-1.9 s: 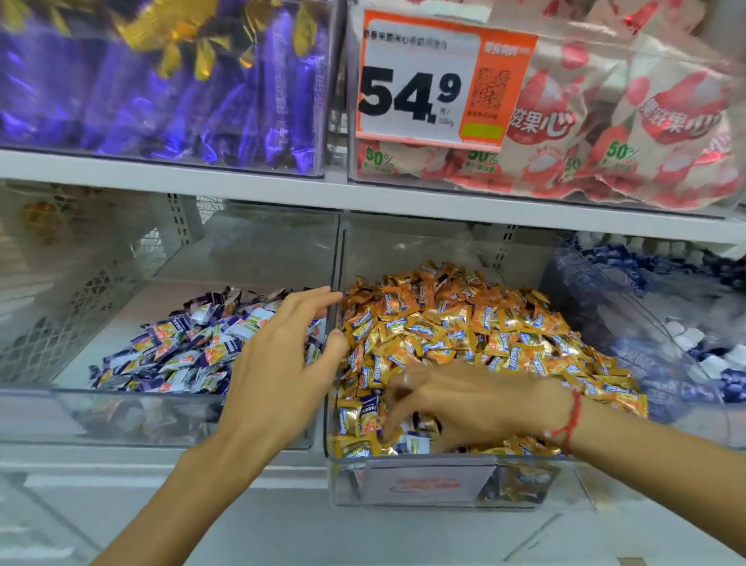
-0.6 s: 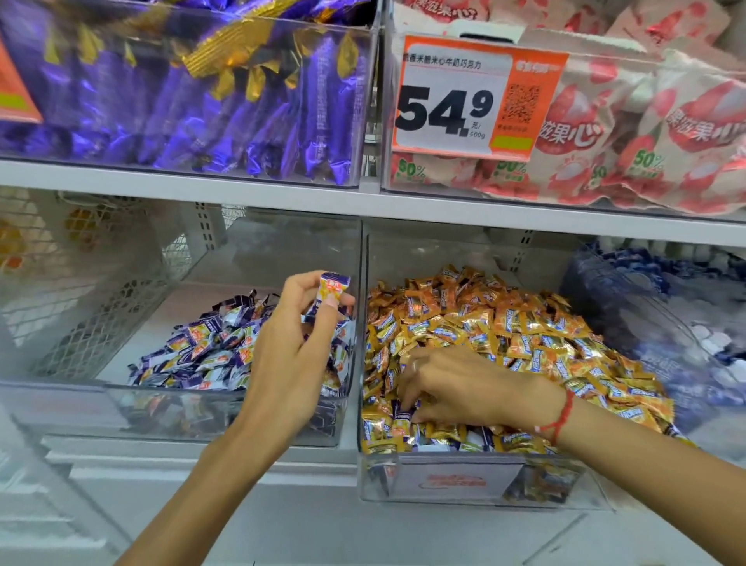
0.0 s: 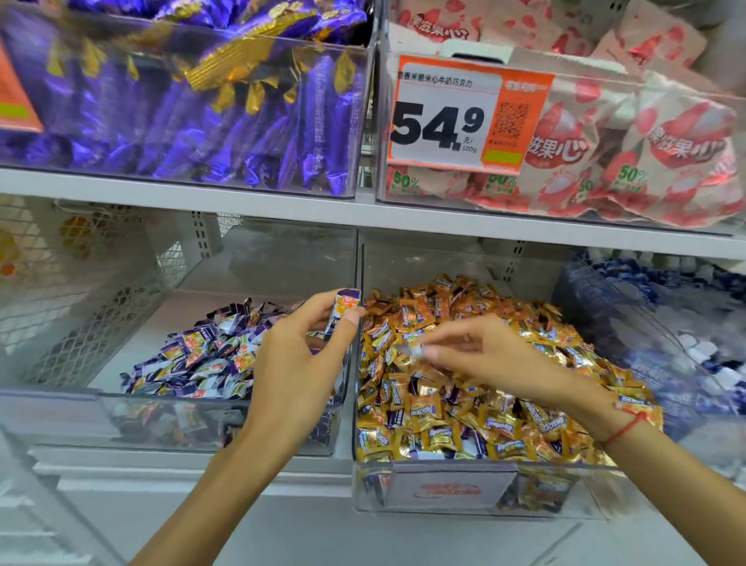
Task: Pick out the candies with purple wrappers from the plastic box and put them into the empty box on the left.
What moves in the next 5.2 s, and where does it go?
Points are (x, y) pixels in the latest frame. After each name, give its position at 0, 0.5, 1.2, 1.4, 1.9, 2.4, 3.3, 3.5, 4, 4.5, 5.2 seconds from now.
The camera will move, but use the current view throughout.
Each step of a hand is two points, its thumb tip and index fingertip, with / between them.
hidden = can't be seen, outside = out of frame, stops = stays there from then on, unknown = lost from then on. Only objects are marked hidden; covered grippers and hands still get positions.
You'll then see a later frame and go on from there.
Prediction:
purple and white wrapped candy: (344, 309) (307, 298) hidden hidden hidden hidden hidden hidden hidden hidden hidden
purple and white wrapped candy: (416, 352) (351, 302) hidden hidden hidden hidden hidden hidden hidden hidden hidden
purple and white wrapped candy: hidden hidden (431, 458) (431, 458) (431, 458) (387, 389) (351, 310) (351, 306) (288, 288) hidden hidden
purple and white wrapped candy: hidden hidden hidden hidden hidden hidden hidden (425, 324) (309, 291) hidden hidden
left hand: (354, 310)/(363, 296) (334, 292)/(339, 287) (368, 333)/(379, 305) (367, 331)/(375, 308) (389, 333)/(394, 321) (381, 332)/(375, 299) (353, 315)/(360, 309) (352, 308)/(364, 302) (297, 284)/(312, 321) (373, 335)/(377, 298) (396, 337)/(411, 306)
right hand: (423, 357)/(408, 348) (341, 318)/(341, 281) (407, 416)/(381, 397) (412, 422)/(406, 398) (426, 358)/(418, 350) (392, 402)/(391, 384) (416, 402)/(416, 398) (426, 326)/(408, 334) (356, 293)/(334, 289) (457, 416)/(454, 390) (456, 410)/(448, 382)

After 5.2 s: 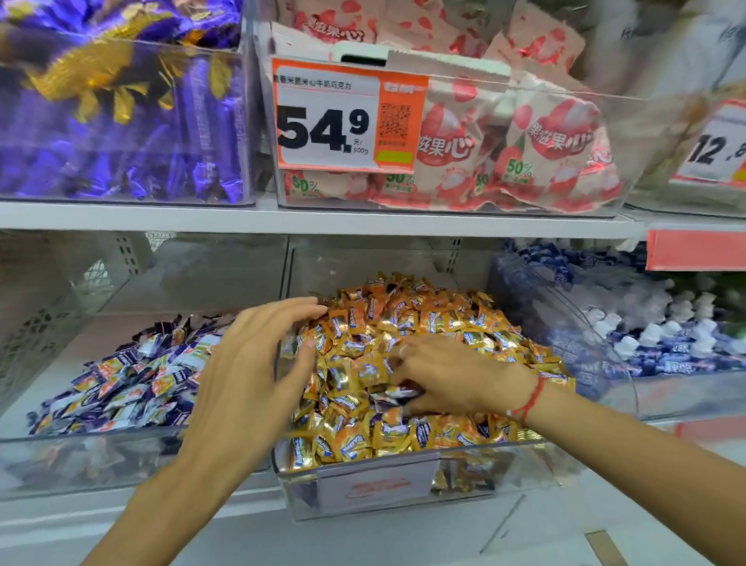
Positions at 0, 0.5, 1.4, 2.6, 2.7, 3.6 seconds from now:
purple and white wrapped candy: hidden hidden (359, 378) (310, 311) (316, 325) (313, 320)
left hand: (314, 341)/(329, 309) (397, 400)/(372, 389) (336, 332)/(366, 336) (328, 295)/(351, 302) (332, 312)/(353, 311) (335, 314)/(339, 311)
right hand: (394, 404)/(387, 378) (458, 360)/(450, 352) (402, 341)/(398, 347) (423, 414)/(388, 397) (410, 408)/(381, 388) (394, 382)/(379, 375)

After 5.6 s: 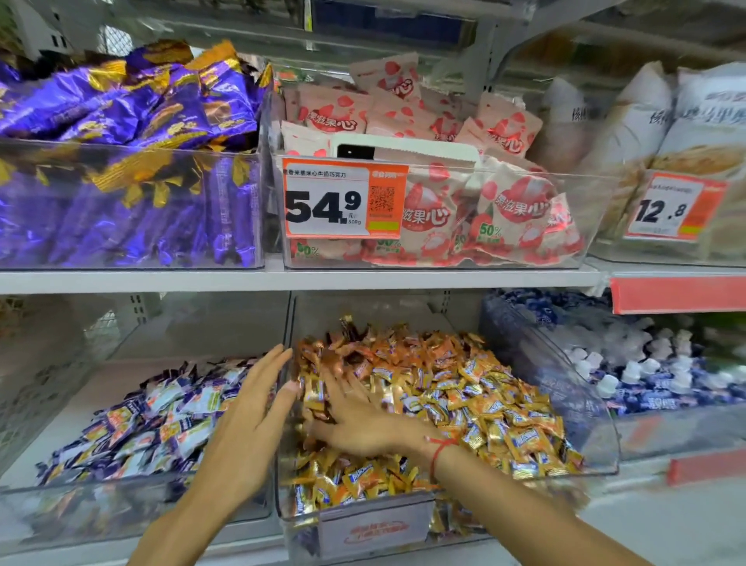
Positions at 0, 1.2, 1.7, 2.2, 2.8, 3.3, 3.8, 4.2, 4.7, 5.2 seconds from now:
purple and white wrapped candy: hidden (359, 374) (363, 385) (318, 365) hidden hidden hidden hidden hidden hidden
purple and white wrapped candy: hidden hidden (400, 373) (347, 350) hidden hidden hidden hidden hidden hidden
purple and white wrapped candy: hidden hidden hidden hidden hidden hidden hidden hidden (423, 370) (370, 373)
left hand: (302, 377)/(297, 341) (363, 374)/(371, 373) (364, 384)/(369, 379) (340, 345)/(346, 352) (381, 361)/(390, 324) (418, 348)/(426, 329) (408, 410)/(407, 388) (411, 411)/(408, 379) (427, 362)/(434, 378) (388, 369)/(379, 364)
right hand: (306, 433)/(319, 366) (374, 325)/(364, 326) (389, 355)/(389, 352) (368, 332)/(348, 356) (464, 363)/(489, 351) (412, 451)/(385, 431) (454, 386)/(441, 371) (446, 391)/(462, 409) (435, 395)/(434, 387) (441, 378)/(435, 368)

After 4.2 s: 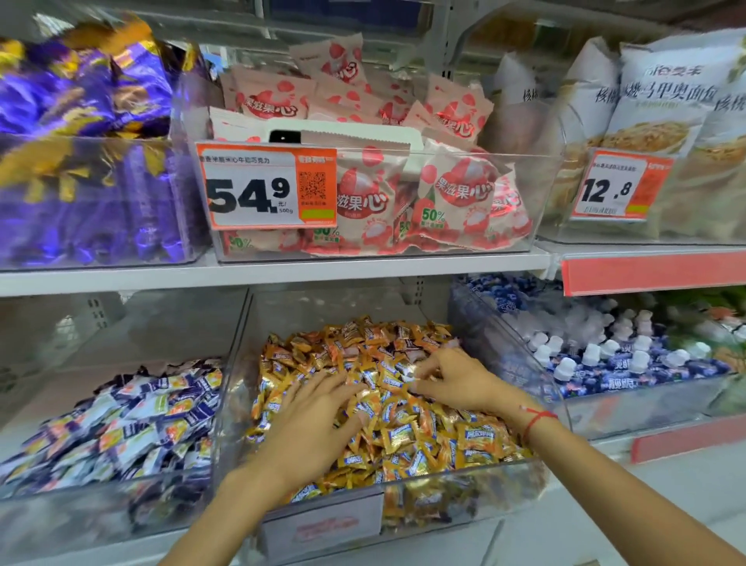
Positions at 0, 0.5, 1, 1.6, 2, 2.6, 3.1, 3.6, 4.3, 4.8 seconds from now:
purple and white wrapped candy: hidden (375, 362) (326, 368) (309, 369) (309, 364) (302, 365) (314, 370) (316, 377) (216, 367) (115, 357)
purple and white wrapped candy: hidden hidden hidden hidden hidden hidden (405, 358) (414, 340) (417, 387) (253, 360)
left hand: (367, 405)/(367, 372) (379, 354)/(387, 370) (342, 363)/(336, 359) (330, 354)/(341, 385) (322, 352)/(335, 349) (315, 356)/(329, 356) (329, 355)/(344, 367) (333, 352)/(346, 365) (361, 424)/(322, 426) (108, 357)/(122, 361)
right hand: (407, 382)/(423, 399) (388, 387)/(388, 379) (404, 369)/(400, 360) (350, 381)/(334, 364) (385, 342)/(398, 329) (407, 341)/(388, 336) (391, 361)/(385, 350) (396, 344)/(381, 341) (404, 395)/(414, 403) (227, 363)/(224, 347)

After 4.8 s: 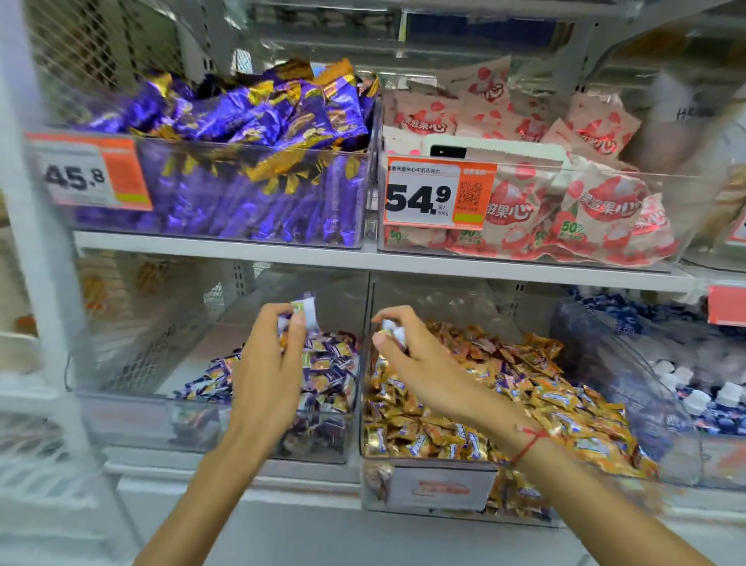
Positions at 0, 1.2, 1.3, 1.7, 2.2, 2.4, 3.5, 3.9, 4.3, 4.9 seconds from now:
purple and white wrapped candy: hidden hidden hidden hidden hidden hidden (474, 347) (432, 332) (428, 334) (431, 339)
left hand: (301, 311)/(305, 316) (306, 349)/(298, 332) (304, 347)/(298, 329) (423, 328)/(432, 332) (466, 390)/(470, 366) (444, 356)/(454, 334) (471, 338)/(469, 319) (428, 329)/(444, 328) (436, 326)/(439, 327) (437, 335)/(446, 337)
right hand: (375, 332)/(369, 320) (346, 343)/(333, 319) (346, 342)/(333, 320) (467, 348)/(453, 343) (494, 341)/(494, 336) (457, 357)/(458, 342) (477, 344)/(476, 337) (462, 378)/(459, 344) (498, 361)/(480, 342) (508, 328)/(495, 344)

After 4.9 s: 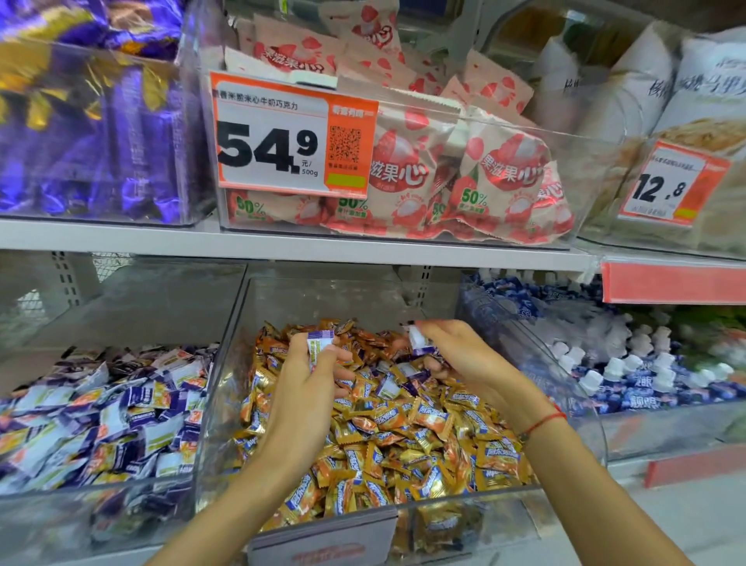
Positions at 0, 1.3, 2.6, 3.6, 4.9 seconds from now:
purple and white wrapped candy: hidden hidden hidden (342, 348) (319, 342)
left hand: (328, 339)/(338, 342) (346, 335)/(346, 345) (386, 386)/(388, 389) (343, 331)/(355, 335) (336, 333)/(346, 349)
right hand: (413, 322)/(399, 342) (421, 330)/(399, 343) (430, 379)/(404, 372) (374, 442)/(370, 416) (390, 363)/(390, 356)

